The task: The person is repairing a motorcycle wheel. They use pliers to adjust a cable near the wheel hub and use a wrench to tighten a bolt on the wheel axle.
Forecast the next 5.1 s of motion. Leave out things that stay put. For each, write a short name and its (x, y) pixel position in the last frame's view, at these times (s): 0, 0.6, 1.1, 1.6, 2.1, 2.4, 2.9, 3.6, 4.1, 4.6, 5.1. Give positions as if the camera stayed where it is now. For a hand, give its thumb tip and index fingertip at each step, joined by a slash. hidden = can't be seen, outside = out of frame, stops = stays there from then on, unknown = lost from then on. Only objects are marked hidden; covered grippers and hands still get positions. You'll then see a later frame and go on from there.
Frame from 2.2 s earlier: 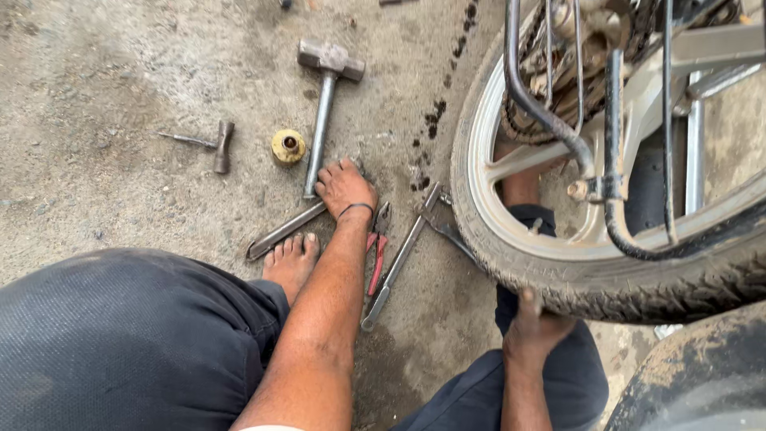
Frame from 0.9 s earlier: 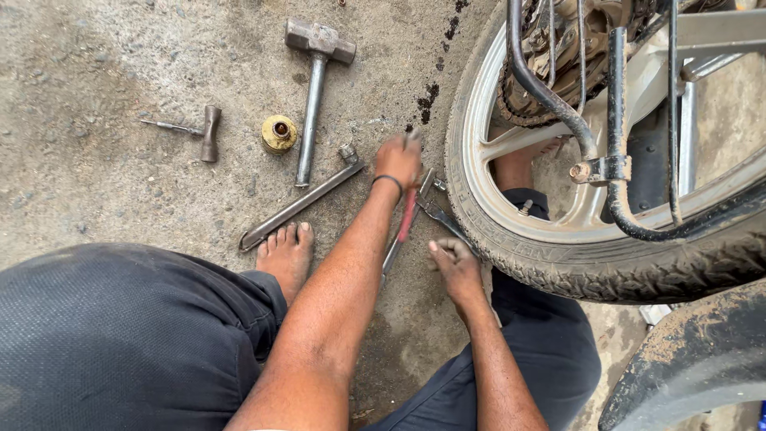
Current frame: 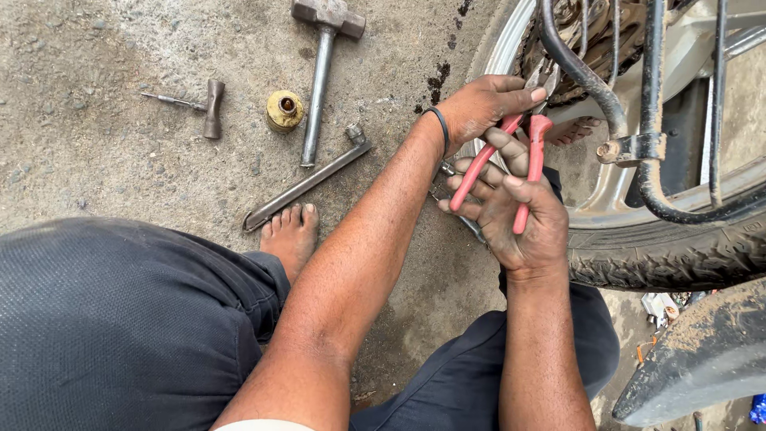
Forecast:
red-handled pliers: (517, 141) (519, 137) (519, 128) (502, 144) (415, 163) (379, 172) (356, 152) stops
L-shaped socket wrench: (311, 183) (311, 183) (311, 183) (311, 183) (311, 183) (311, 183) (317, 169) (508, 110) (501, 91) (500, 90) (432, 173)
left hand: (542, 92)/(530, 90) (546, 97)/(522, 109) (542, 91)/(527, 102) (542, 110)/(510, 111) (442, 138)/(427, 128) (381, 135)/(373, 129) (361, 133)/(360, 119) (500, 124)/(520, 89) (422, 49)/(417, 48) (435, 52)/(430, 52) (467, 67)/(456, 65)
right hand: (514, 183)/(489, 134) (492, 175)/(485, 159) (474, 171)/(472, 160) (474, 178)/(471, 154) (409, 197)/(411, 208) (397, 220)/(409, 229) (386, 208)/(394, 212) (498, 126)/(484, 123) (482, 74)/(469, 88) (484, 74)/(469, 86) (413, 185)/(413, 181)

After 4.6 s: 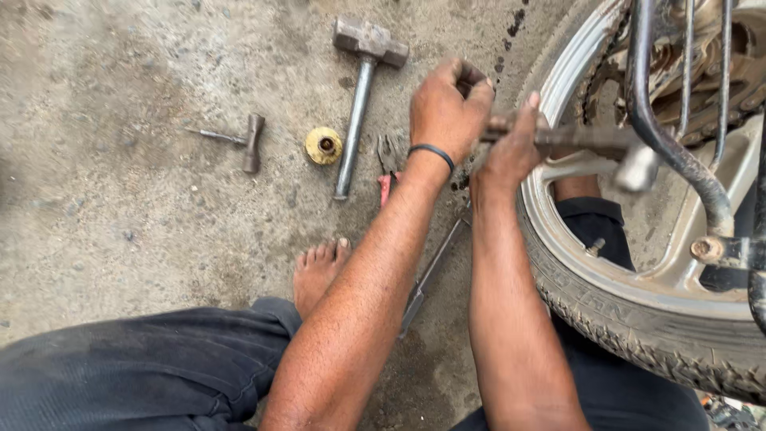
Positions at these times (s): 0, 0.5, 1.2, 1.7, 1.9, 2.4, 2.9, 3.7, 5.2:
L-shaped socket wrench: (563, 139) (474, 206) (435, 233) (435, 233) (435, 233) (435, 233) (451, 227) (544, 150) (627, 42)
motorcycle rear wheel: (676, 186) (676, 186) (761, 151) (764, 186) (721, 193) (717, 200) outside outside outside
left hand: (485, 84)/(479, 83) (520, 99)/(507, 95) (539, 182)/(529, 158) (498, 174)/(487, 158) (454, 167)/(442, 153) (421, 181)/(407, 173) (466, 154)/(434, 145) (605, 37)/(552, 55) (597, 37)/(559, 25)
right hand: (537, 103)/(519, 115) (451, 211)/(451, 205) (505, 263)/(551, 249) (745, 384)/outside (655, 342)/(744, 330) (656, 347)/(740, 332) (636, 329)/(708, 308) (597, 317)/(661, 310) (602, 317)/(655, 296)

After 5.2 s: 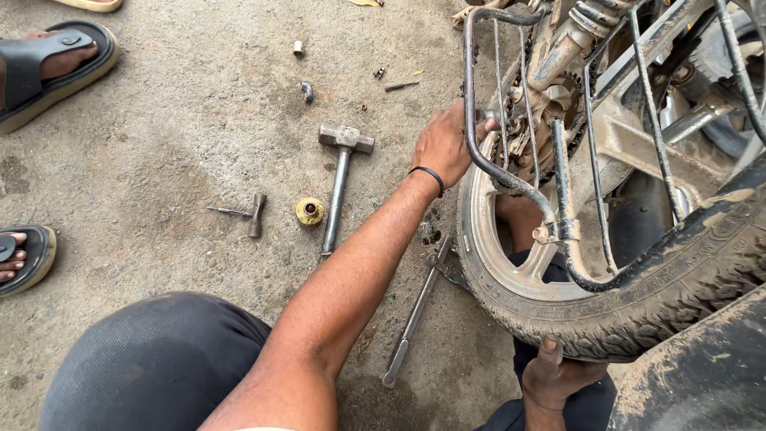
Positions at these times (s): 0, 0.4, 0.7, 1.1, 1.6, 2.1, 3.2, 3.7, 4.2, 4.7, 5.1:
L-shaped socket wrench: (483, 125) (466, 209) (476, 212) (476, 117) (474, 214) (484, 137) (488, 122) (464, 208) (466, 211) (489, 121) (465, 210)
motorcycle rear wheel: (616, 180) (618, 185) (612, 190) (613, 190) (621, 186) (611, 201) (625, 185) (621, 197) (621, 182) stops
left hand: (494, 123)/(472, 118) (494, 108)/(491, 132) (511, 111)/(484, 123) (496, 115)/(481, 102) (495, 109)/(497, 135) (508, 118)/(490, 122) (503, 123)/(485, 114) (507, 118)/(483, 126) (508, 109)/(481, 121) (504, 122)/(483, 113) (509, 108)/(479, 117)
right hand: (551, 336)/(603, 319) (552, 343)/(603, 326) (554, 350)/(614, 341) (550, 346)/(614, 338) (552, 346)/(611, 334) (552, 359)/(613, 357) (545, 346)/(599, 336) (541, 354)/(599, 354) (537, 344)/(588, 331) (538, 351)/(601, 349) (536, 344)/(580, 331)

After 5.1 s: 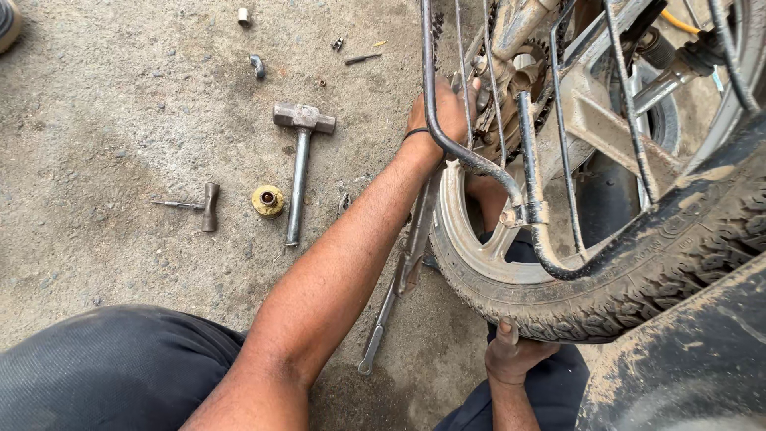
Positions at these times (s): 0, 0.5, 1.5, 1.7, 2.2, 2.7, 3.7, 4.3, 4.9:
L-shaped socket wrench: (430, 192) (443, 204) (448, 205) (443, 202) (436, 97) (452, 202) (434, 192) (446, 108) (426, 148)
motorcycle rear wheel: (586, 156) (584, 174) (583, 169) (582, 171) (582, 158) (581, 159) (589, 153) (576, 158) (585, 159)
left hand: (473, 80)/(444, 90) (484, 90)/(451, 99) (482, 93)/(453, 101) (480, 86)/(451, 100) (446, 85)/(442, 92) (478, 88)/(451, 100) (470, 79)/(454, 99) (472, 106)/(449, 96) (430, 164)/(421, 137)
right hand: (506, 320)/(547, 303) (515, 337)/(572, 332) (517, 332)/(573, 326) (514, 334)/(572, 324) (508, 326)/(563, 313) (508, 324)/(557, 308) (508, 319)/(554, 300) (500, 319)/(550, 300) (507, 324)/(562, 315)

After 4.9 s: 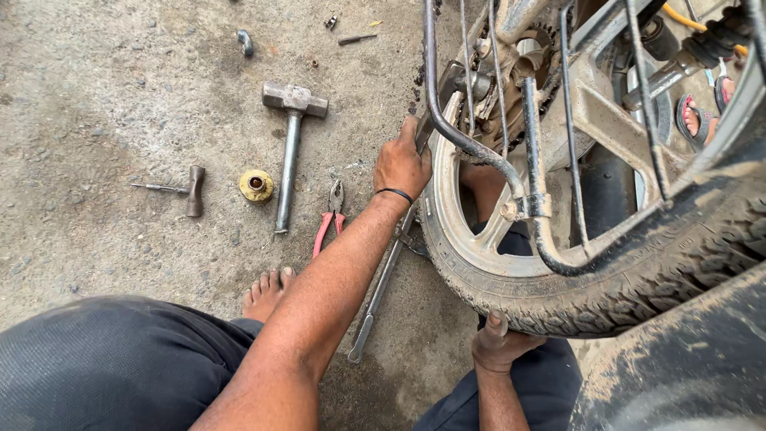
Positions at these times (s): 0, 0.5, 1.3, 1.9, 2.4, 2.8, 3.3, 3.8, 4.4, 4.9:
L-shaped socket wrench: (421, 134) (419, 127) (423, 168) (425, 158) (412, 145) (415, 123) (424, 169) (430, 141) (425, 145) (424, 153)
motorcycle rear wheel: (580, 150) (582, 146) (563, 138) (549, 134) (591, 151) (578, 124) (566, 146) (542, 123) (552, 123) (559, 125)
left hand: (425, 150)/(416, 122) (433, 133)/(417, 118) (441, 152)/(424, 137) (418, 194)/(407, 170) (411, 166)/(397, 150) (423, 142)/(409, 131) (446, 158)/(424, 144) (427, 176)/(408, 134) (419, 211)/(401, 167) (421, 211)/(398, 175)
right hand: (496, 313)/(550, 304) (494, 311)/(550, 294) (482, 283)/(531, 266) (478, 278)/(541, 269) (500, 314)/(552, 304) (489, 293)/(524, 279) (483, 292)/(522, 273) (471, 263)/(541, 264) (474, 282)/(541, 275) (483, 282)/(519, 266)

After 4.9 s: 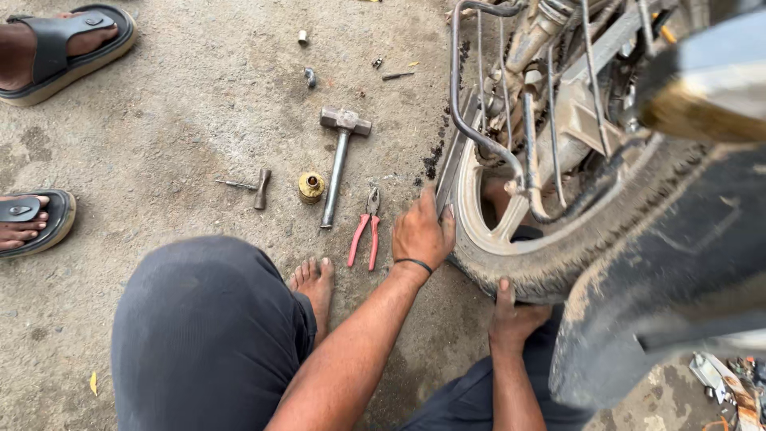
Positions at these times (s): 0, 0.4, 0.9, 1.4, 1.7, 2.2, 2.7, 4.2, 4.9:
L-shaped socket wrench: (451, 165) (446, 162) (445, 169) (448, 160) (447, 166) (446, 165) (432, 162) (384, 194) (384, 194)
motorcycle rear wheel: (569, 144) (568, 146) (577, 157) (581, 152) (584, 160) (580, 166) (581, 157) (581, 119) (587, 134)
left hand: (448, 215)/(428, 183) (444, 209)/(422, 194) (442, 209)/(414, 195) (440, 203)/(418, 199) (439, 206)/(418, 198) (435, 205)/(417, 201) (431, 198)/(412, 198) (623, 243)/(617, 175) (516, 208)/(494, 186)
right hand: (501, 278)/(536, 270) (500, 280)/(539, 272) (508, 294)/(541, 279) (508, 293)/(552, 280) (513, 300)/(558, 288) (509, 303)/(557, 291) (500, 287)/(535, 277) (610, 334)/(591, 305) (568, 318)/(582, 283)

